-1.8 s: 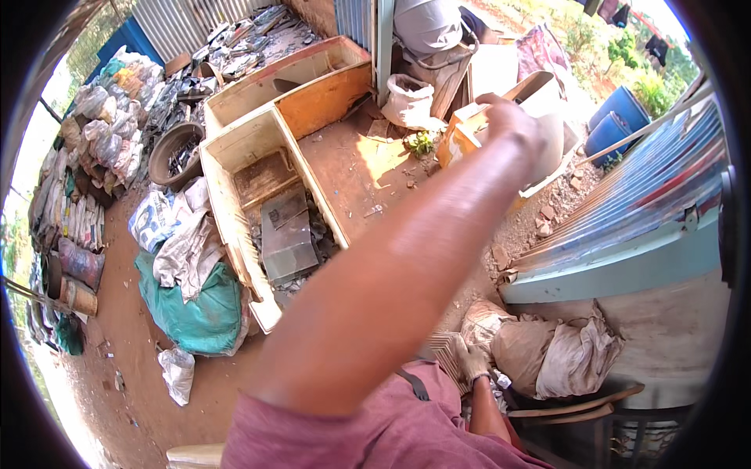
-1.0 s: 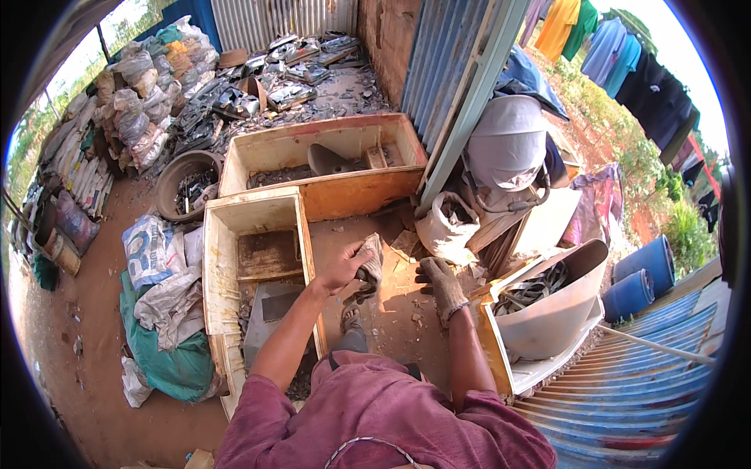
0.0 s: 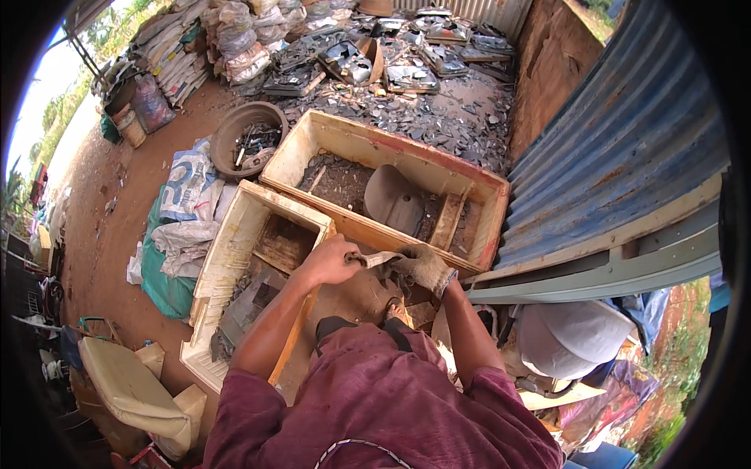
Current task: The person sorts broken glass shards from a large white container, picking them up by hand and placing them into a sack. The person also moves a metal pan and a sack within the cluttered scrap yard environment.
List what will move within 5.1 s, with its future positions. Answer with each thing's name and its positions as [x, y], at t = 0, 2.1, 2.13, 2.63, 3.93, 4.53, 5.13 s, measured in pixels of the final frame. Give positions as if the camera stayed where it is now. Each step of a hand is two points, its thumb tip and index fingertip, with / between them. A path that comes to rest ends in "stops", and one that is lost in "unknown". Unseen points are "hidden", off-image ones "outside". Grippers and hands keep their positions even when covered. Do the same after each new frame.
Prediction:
left hand: [359, 265]/[353, 255] [302, 177]/[338, 187] [301, 174]/[339, 181] [318, 163]/[335, 159] [345, 188]/[344, 199] [344, 216]/[341, 213] [343, 213]/[337, 206]
right hand: [396, 262]/[391, 264] [310, 211]/[321, 210] [309, 209]/[323, 209] [311, 197]/[323, 198] [326, 184]/[326, 186] [466, 249]/[462, 267] [468, 199]/[470, 207]

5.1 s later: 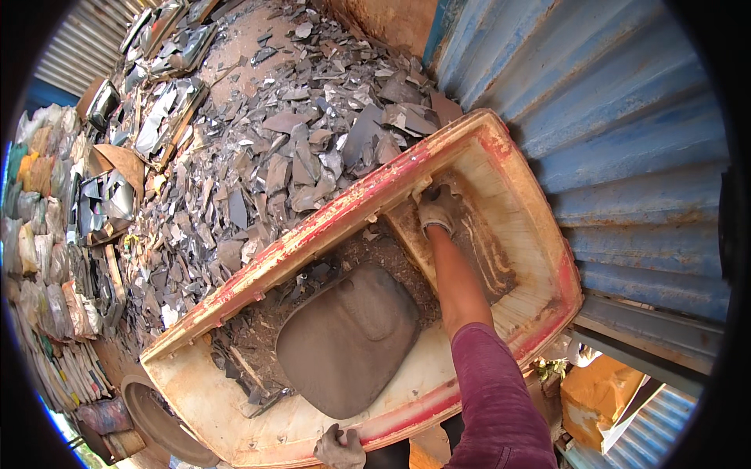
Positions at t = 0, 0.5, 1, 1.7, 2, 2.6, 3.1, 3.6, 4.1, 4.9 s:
dark grey cut-open plastic jerrycan scoop: [347, 340] [347, 340] [347, 340] [343, 342] [312, 346] [277, 343] stops
left hand: [344, 431]/[328, 427] [267, 237]/[253, 231] [271, 242]/[264, 245] [276, 241]/[269, 245] [275, 241]/[269, 246] [272, 240]/[267, 246] [264, 236]/[259, 246] [263, 239]/[260, 244] [270, 239]/[265, 244] [274, 235]/[265, 240]
right hand: [428, 190]/[439, 191] [413, 249]/[419, 229] [437, 244]/[447, 239] [389, 299]/[408, 284] [361, 352]/[370, 336] [362, 330]/[377, 323] [388, 329]/[397, 321] [406, 314]/[418, 301] [364, 340]/[378, 333] [386, 301]/[403, 301]

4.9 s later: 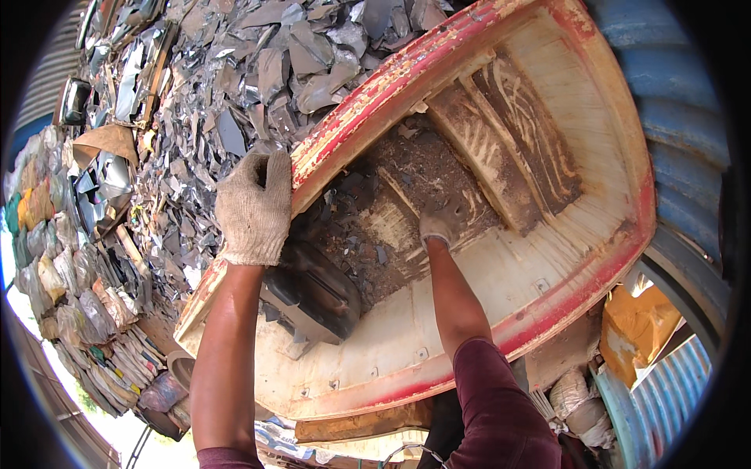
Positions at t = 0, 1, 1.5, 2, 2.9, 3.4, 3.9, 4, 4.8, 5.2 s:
dark grey cut-open plastic jerrycan scoop: [311, 293] [311, 293] [311, 293] [311, 293] [311, 293] [311, 293] [311, 293] [311, 293] [272, 350] [250, 378]
left hand: [281, 156]/[271, 164] [279, 167]/[274, 171] [280, 168]/[275, 173] [281, 165]/[276, 171] [279, 157]/[272, 164] [283, 156]/[273, 168] [286, 154]/[273, 166] [286, 153]/[273, 167] [266, 384]/[249, 383] [284, 398]/[276, 408]
right hand: [431, 209]/[451, 207] [304, 255]/[302, 242] [374, 149]/[387, 139] [341, 169]/[354, 152] [445, 219]/[448, 210] [376, 276]/[388, 272] [362, 230]/[380, 218] [343, 238]/[361, 224] [295, 370]/[285, 351] [280, 395]/[262, 385]

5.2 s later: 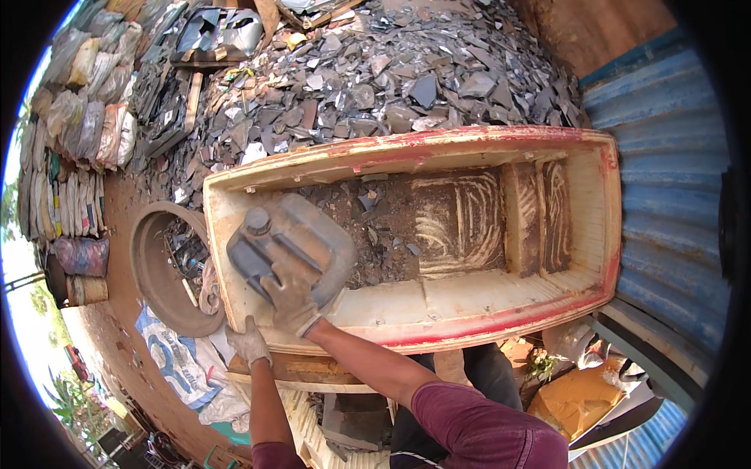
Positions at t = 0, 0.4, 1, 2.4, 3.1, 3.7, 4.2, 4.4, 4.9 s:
dark grey cut-open plastic jerrycan scoop: [291, 252] [365, 258] [484, 234] stops
handful of dark glass shards: hidden hidden hidden [380, 236] [468, 239] [472, 232] stops
pale grey-green strip: hidden hidden hidden hidden hidden hidden hidden [360, 240] [333, 252]
left hand: [250, 318]/[227, 327] [274, 308]/[239, 307] [264, 311]/[241, 310] [366, 237]/[378, 233] [461, 236]/[459, 228] [341, 206]/[327, 204] [355, 222]/[354, 219] [349, 247]/[338, 243] [343, 241]/[342, 255]
right hand: [278, 299]/[268, 278] [443, 272]/[445, 245] [549, 256]/[553, 236] [366, 223]/[378, 220] [457, 225]/[454, 225] [370, 199]/[375, 189] [355, 215]/[352, 209] [368, 226]/[365, 222] [359, 230]/[373, 220]

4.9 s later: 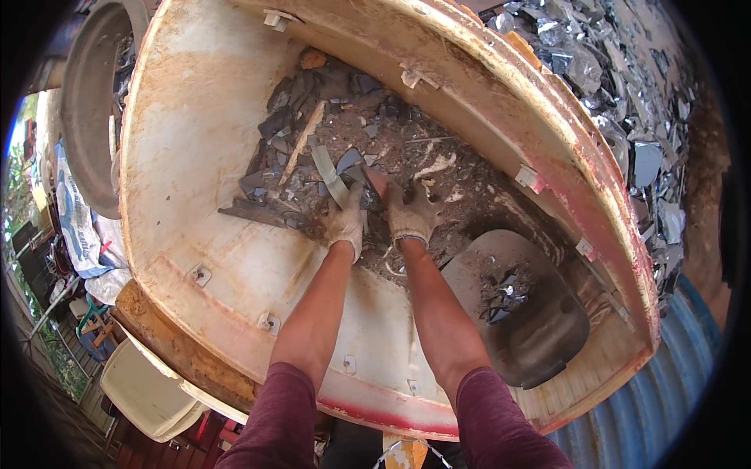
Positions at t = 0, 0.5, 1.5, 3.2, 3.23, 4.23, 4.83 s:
handful of glass shards and dirt: [372, 193] [414, 239] [503, 276] hidden hidden hidden hidden
left hand: [359, 185]/[341, 191] [410, 223]/[410, 224] [393, 239]/[423, 226] [350, 230]/[368, 219] [342, 221]/[360, 212] [372, 197]/[387, 182] [453, 234]/[461, 217]
right hand: [392, 189]/[414, 184] [427, 234]/[417, 236] [435, 208]/[464, 196] [438, 190]/[468, 197] [432, 189]/[462, 200] [398, 186]/[417, 181] [450, 126]/[471, 140]

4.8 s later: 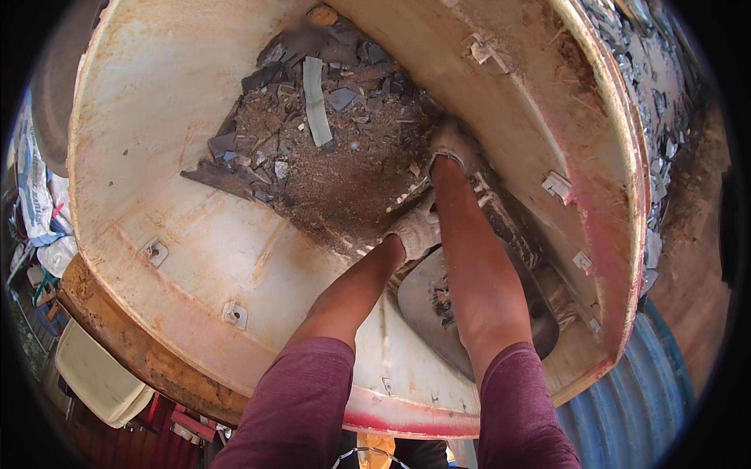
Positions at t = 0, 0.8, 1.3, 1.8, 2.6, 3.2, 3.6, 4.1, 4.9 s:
dark grey cut-open plastic jerrycan scoop: [475, 311] [475, 311] [475, 311] [475, 311] [475, 311] [477, 342] [483, 346] [484, 348] [485, 338]
left hand: [432, 226]/[442, 210] [285, 225]/[282, 207] [426, 182]/[444, 159] [346, 252]/[362, 232] [310, 170]/[331, 143] [456, 253]/[466, 239] [329, 250]/[327, 245] [490, 246]/[504, 228] [314, 240]/[314, 232]
right hand: [449, 115]/[465, 134] [338, 228]/[367, 222] [445, 180]/[467, 172] [370, 244]/[390, 237] [382, 199]/[394, 193] [479, 299]/[490, 301] [499, 314]/[507, 316] [504, 324]/[513, 323] [485, 297]/[493, 297]

